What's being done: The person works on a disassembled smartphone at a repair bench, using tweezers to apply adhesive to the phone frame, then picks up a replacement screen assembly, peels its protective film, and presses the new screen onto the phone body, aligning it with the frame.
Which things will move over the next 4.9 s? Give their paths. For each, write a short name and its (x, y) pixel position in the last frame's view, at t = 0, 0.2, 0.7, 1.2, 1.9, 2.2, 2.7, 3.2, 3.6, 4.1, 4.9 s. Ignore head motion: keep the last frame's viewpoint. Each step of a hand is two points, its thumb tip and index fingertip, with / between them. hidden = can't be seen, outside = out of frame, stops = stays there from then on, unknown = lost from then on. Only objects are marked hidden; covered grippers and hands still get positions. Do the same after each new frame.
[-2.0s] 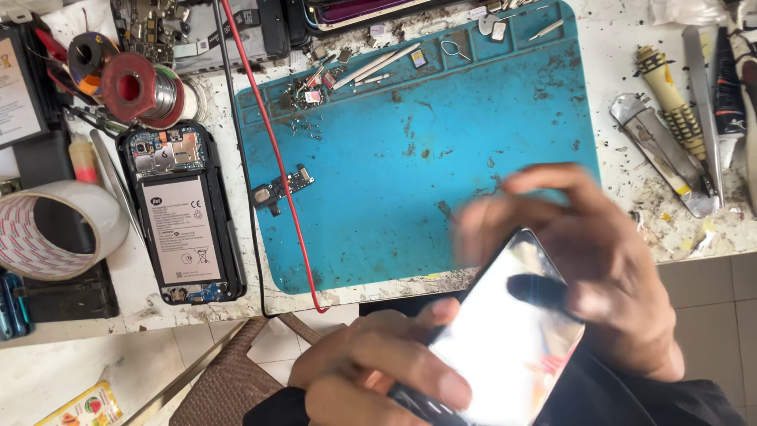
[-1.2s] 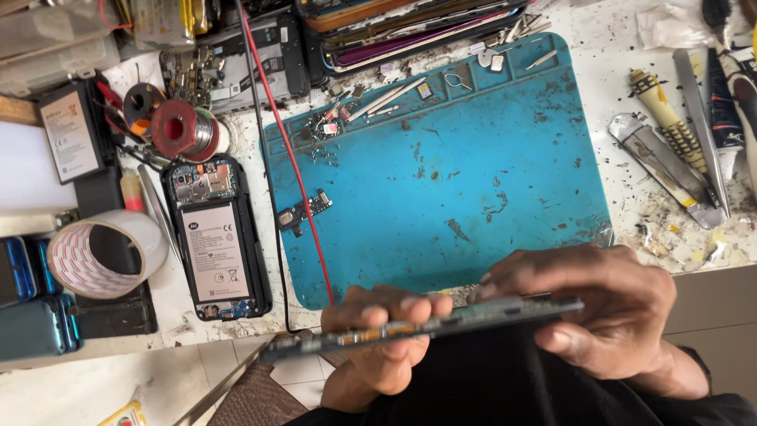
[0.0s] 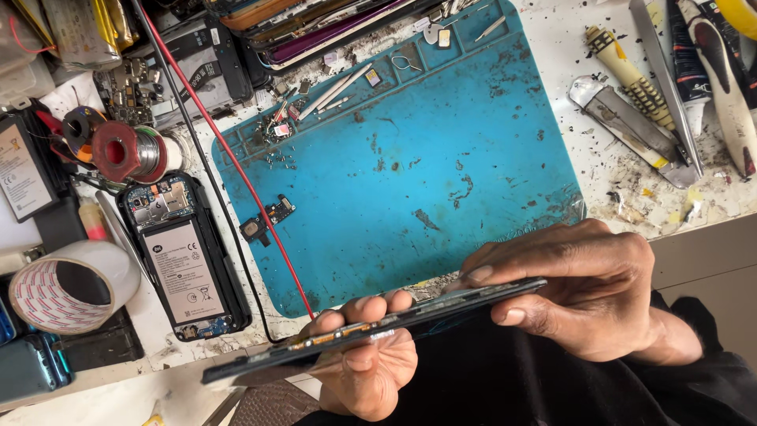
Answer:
black replacement screen assembly: (378, 334) (383, 334) (413, 384) (408, 382) (405, 221) (422, 208) (423, 222) (437, 232) (486, 246) (497, 287) (516, 317)
black phone mid-frame: (373, 327) (378, 325) (407, 373) (404, 370) hidden hidden hidden hidden hidden (484, 247) (510, 306)
left hand: (362, 349)/(330, 318) (368, 347)/(337, 316) (366, 404)/(352, 381) (389, 397)/(349, 375) (399, 242)/(391, 182) (403, 224)/(412, 206) (410, 238)/(427, 212) (457, 278)/(468, 254) (481, 301)/(459, 312) (495, 334)/(480, 331) (479, 356)/(524, 272)
right hand: (505, 315)/(491, 271) (505, 304)/(490, 268) (531, 351)/(505, 314) (529, 350)/(500, 313) (535, 220)/(533, 201) (555, 228)/(558, 183) (539, 370)/(523, 261) (544, 250)/(572, 178) (565, 235)/(582, 158) (545, 244)/(554, 200) (591, 279)/(599, 238)

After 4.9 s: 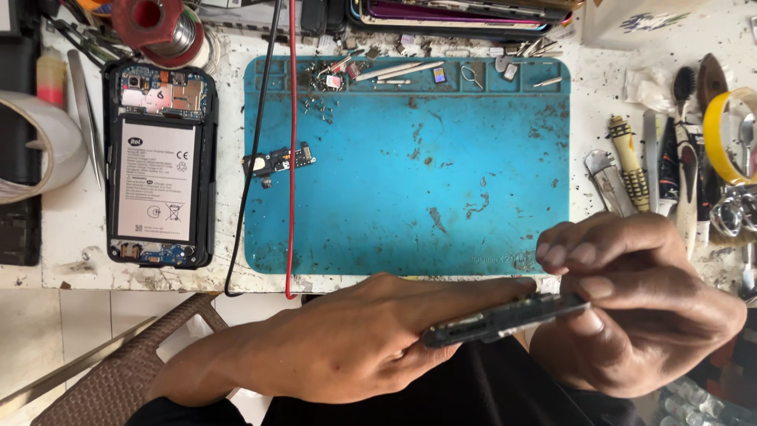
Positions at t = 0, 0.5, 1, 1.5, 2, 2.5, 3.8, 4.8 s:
black replacement screen assembly: (506, 327) (470, 231) (459, 195) (461, 204) (469, 209) (470, 201) (460, 229) (455, 198)
left hand: (465, 354)/(526, 289) (459, 240)/(462, 241) (433, 174)/(449, 173) (438, 183)/(451, 184) (446, 189)/(466, 192) (439, 182)/(452, 186) (396, 201)/(421, 198) (435, 243)/(467, 173)
right hand: (580, 309)/(594, 278) (647, 331)/(614, 228) (483, 312)/(521, 259) (515, 284)/(515, 261) (527, 303)/(524, 284) (548, 264)/(552, 247) (529, 334)/(523, 299) (486, 292)/(504, 302)

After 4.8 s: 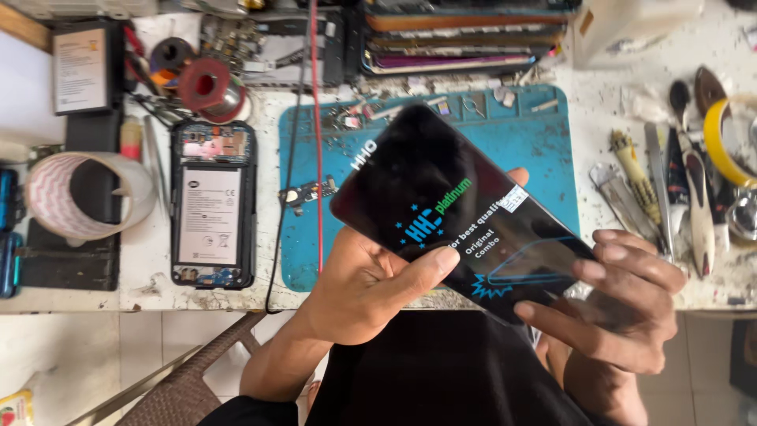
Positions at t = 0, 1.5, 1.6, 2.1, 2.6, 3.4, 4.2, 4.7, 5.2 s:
black replacement screen assembly: (464, 215) (516, 214) (498, 212) (499, 237) (489, 246) (542, 286) (592, 260) (622, 208) (576, 169)
black phone mid-frame: hidden (494, 220) (480, 215) (480, 240) (468, 246) (436, 276) (443, 290) (391, 227) (409, 222)
left hand: (446, 255)/(469, 192) (511, 320)/(472, 158) (500, 316)/(471, 168) (481, 329)/(475, 187) (477, 329)/(469, 192) (465, 348)/(434, 211) (470, 398)/(433, 216) (427, 311)/(385, 172) (411, 251)/(399, 163)
right hand: (503, 302)/(520, 311) (490, 318)/(501, 219) (476, 318)/(491, 218) (470, 324)/(487, 217) (464, 326)/(489, 223) (481, 340)/(513, 222) (569, 345)/(569, 215) (619, 290)/(588, 177) (638, 166)/(578, 143)

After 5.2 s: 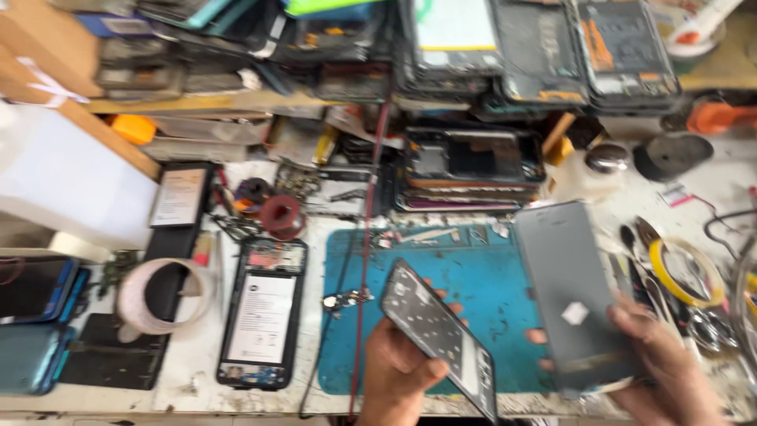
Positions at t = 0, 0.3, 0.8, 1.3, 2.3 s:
black replacement screen assembly: (570, 296) (478, 124) outside outside outside
black phone mid-frame: (438, 337) (437, 338) (425, 337) (392, 343) (451, 355)
left hand: (445, 363)/(424, 285) (441, 357)/(425, 284) (425, 356)/(407, 284) (399, 372)/(367, 291) (413, 385)/(387, 282)
right hand: (617, 296)/(567, 274) (521, 129)/(499, 113) outside unknown

